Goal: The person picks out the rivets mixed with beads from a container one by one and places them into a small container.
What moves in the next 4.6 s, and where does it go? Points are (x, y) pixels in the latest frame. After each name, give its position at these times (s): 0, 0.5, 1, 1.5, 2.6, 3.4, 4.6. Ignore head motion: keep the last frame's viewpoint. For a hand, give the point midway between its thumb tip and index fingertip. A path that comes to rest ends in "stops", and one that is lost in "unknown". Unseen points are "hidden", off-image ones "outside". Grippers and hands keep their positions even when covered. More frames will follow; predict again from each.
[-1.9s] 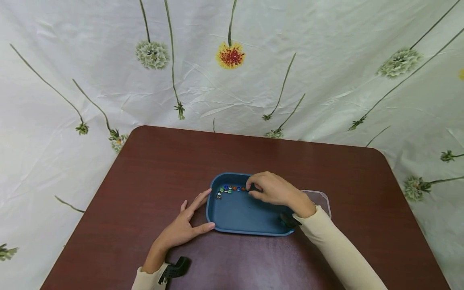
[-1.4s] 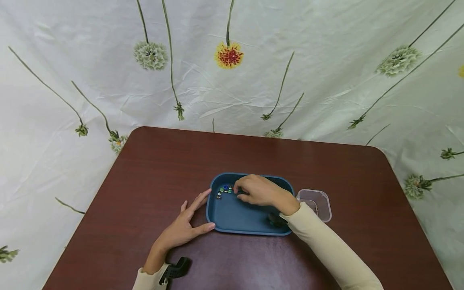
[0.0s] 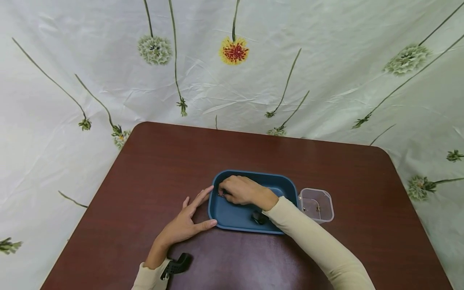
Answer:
small metal rivet: hidden hidden hidden (238, 189) (287, 183) (306, 193) hidden
right hand: (214, 196) (215, 197) (217, 196) (229, 188) (277, 184) (297, 193) (303, 196)

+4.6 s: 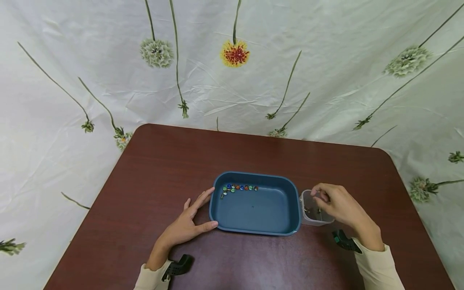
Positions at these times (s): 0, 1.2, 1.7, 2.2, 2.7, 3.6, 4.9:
right hand: (304, 197) (292, 194) (284, 191) (273, 189) (260, 187) (225, 193) (211, 198)

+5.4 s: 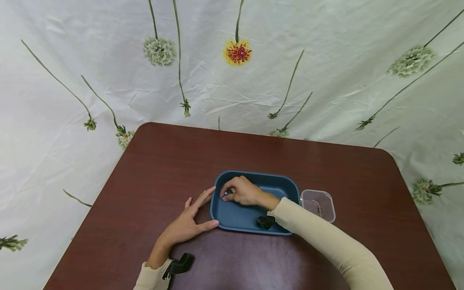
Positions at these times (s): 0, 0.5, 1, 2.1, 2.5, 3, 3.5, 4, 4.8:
small metal rivet: (222, 197) (223, 196) (224, 195) (228, 188) (233, 188) (241, 187) (253, 188) (270, 186) (295, 185)
right hand: (212, 198) (212, 197) (213, 196) (219, 189) (223, 189) (232, 188) (243, 189) (259, 187) (285, 186)

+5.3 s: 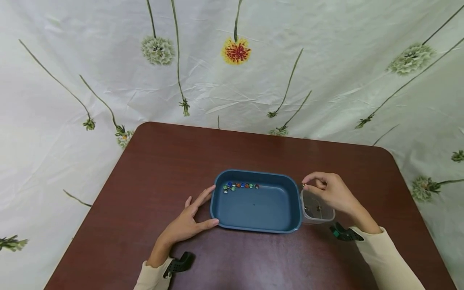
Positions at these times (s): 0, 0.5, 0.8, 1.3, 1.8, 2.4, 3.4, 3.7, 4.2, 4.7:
small metal rivet: (304, 184) (312, 189) (315, 191) (315, 191) hidden hidden hidden hidden hidden hidden
right hand: (294, 186) (301, 192) (303, 193) (303, 194) (302, 193) (296, 191) (276, 187) (267, 187) (246, 187) (229, 188)

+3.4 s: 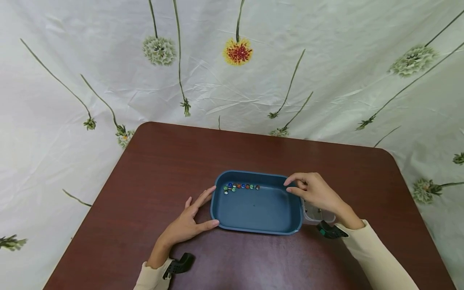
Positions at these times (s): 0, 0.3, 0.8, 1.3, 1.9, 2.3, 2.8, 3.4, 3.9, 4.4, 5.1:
small metal rivet: (230, 189) (230, 189) (230, 189) (230, 189) (230, 189) (229, 191) (230, 191) (231, 193) (231, 193) (234, 192) (252, 189)
right hand: (277, 188) (268, 188) (247, 188) (230, 188) (220, 188) (219, 190) (220, 190) (221, 192) (221, 192) (224, 192) (242, 190)

